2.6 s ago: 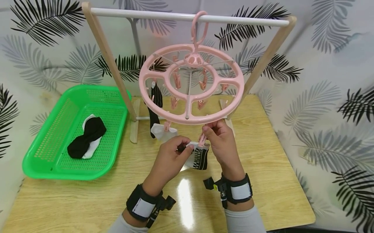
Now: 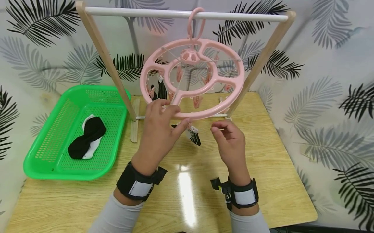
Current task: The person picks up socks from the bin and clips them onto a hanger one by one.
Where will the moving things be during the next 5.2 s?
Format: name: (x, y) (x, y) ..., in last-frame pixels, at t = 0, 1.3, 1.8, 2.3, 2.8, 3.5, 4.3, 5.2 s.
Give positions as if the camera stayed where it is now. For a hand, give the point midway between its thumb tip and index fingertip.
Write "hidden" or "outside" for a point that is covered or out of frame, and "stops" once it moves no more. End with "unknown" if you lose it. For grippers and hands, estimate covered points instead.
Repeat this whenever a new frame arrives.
black sock: (87, 138) (87, 138) (87, 138) (87, 138) (87, 138) (95, 131) (95, 134) (129, 139)
left hand: (186, 117) (175, 115) (172, 114) (165, 108) (110, 101) (105, 117) (106, 119) (136, 132)
right hand: (211, 125) (213, 111) (210, 121) (207, 123) stops

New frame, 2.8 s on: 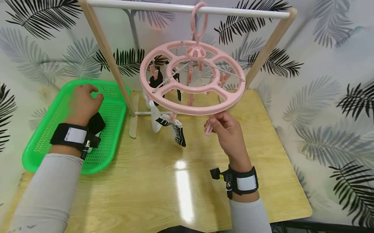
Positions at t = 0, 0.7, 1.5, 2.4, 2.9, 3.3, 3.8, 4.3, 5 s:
black sock: (95, 126) (96, 126) (96, 129) (133, 133) (178, 155) (195, 144) (197, 142) stops
left hand: (110, 96) (104, 113) (105, 115) (137, 128) (177, 141) (193, 137) (197, 134) (198, 135) (194, 132)
right hand: (209, 120) (209, 121) (208, 121) (208, 121) (205, 121) (206, 122) (204, 123) (204, 123) (201, 124)

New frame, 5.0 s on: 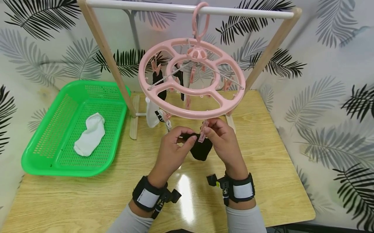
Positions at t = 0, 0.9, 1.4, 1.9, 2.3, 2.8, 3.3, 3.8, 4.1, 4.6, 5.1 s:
black sock: (200, 146) (199, 148) (173, 131) stops
left hand: (196, 134) (195, 115) (190, 112) (183, 112) (178, 111) (174, 110) (171, 112) (168, 106) (158, 99) (108, 101) (103, 114)
right hand: (203, 126) (200, 127) (200, 126) (213, 126) (232, 117) (220, 113) (214, 119) (213, 124) (210, 126) stops

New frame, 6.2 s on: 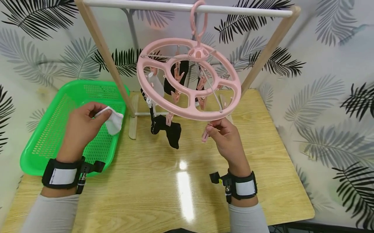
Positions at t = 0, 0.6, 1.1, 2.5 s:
white sock: (113, 120) (156, 149) (187, 152) (196, 148)
left hand: (117, 110) (153, 134) (188, 139) (195, 135)

